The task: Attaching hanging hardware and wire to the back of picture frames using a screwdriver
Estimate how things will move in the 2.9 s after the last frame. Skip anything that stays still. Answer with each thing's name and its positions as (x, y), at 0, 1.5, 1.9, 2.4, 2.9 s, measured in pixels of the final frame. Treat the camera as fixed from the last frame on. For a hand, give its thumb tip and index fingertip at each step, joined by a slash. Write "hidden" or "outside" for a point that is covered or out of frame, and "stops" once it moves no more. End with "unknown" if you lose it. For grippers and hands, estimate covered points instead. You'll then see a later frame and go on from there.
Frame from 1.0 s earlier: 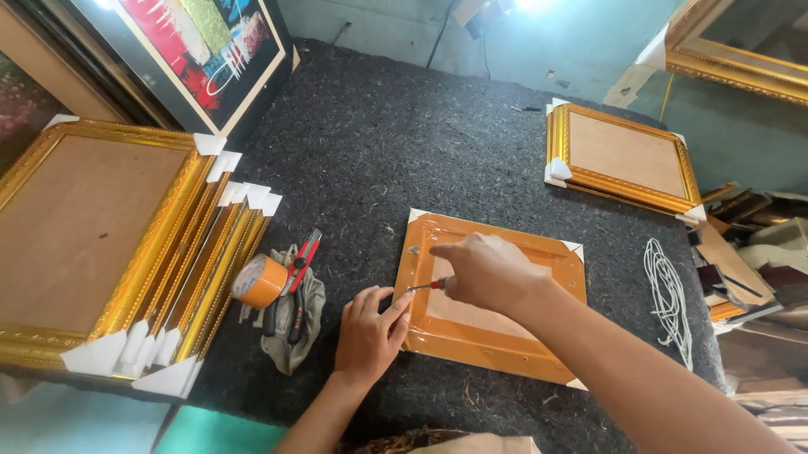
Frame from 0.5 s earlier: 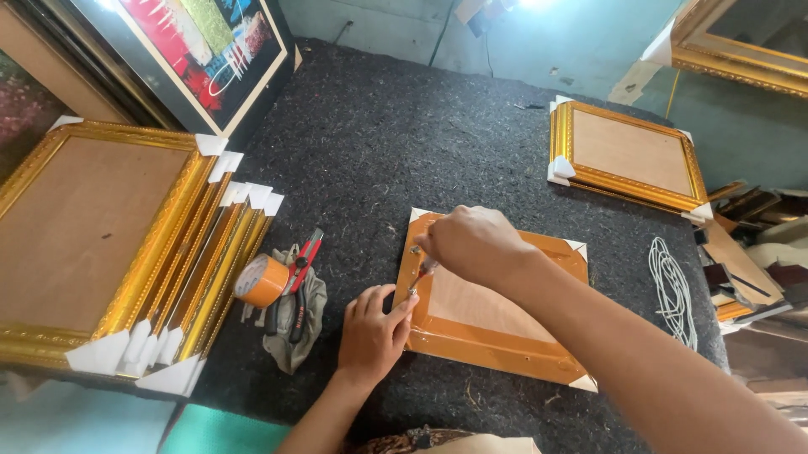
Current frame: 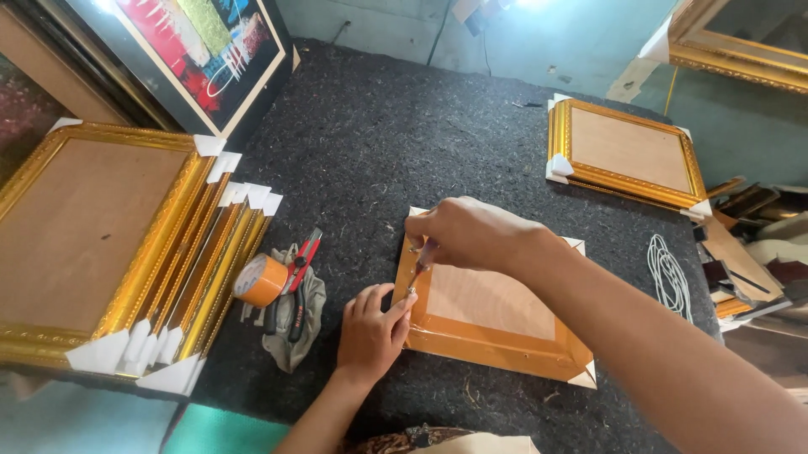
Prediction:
right hand: (424, 264)/(430, 249) (400, 238)/(445, 229) (416, 258)/(417, 250) (416, 268)/(394, 215) (417, 261)/(406, 235)

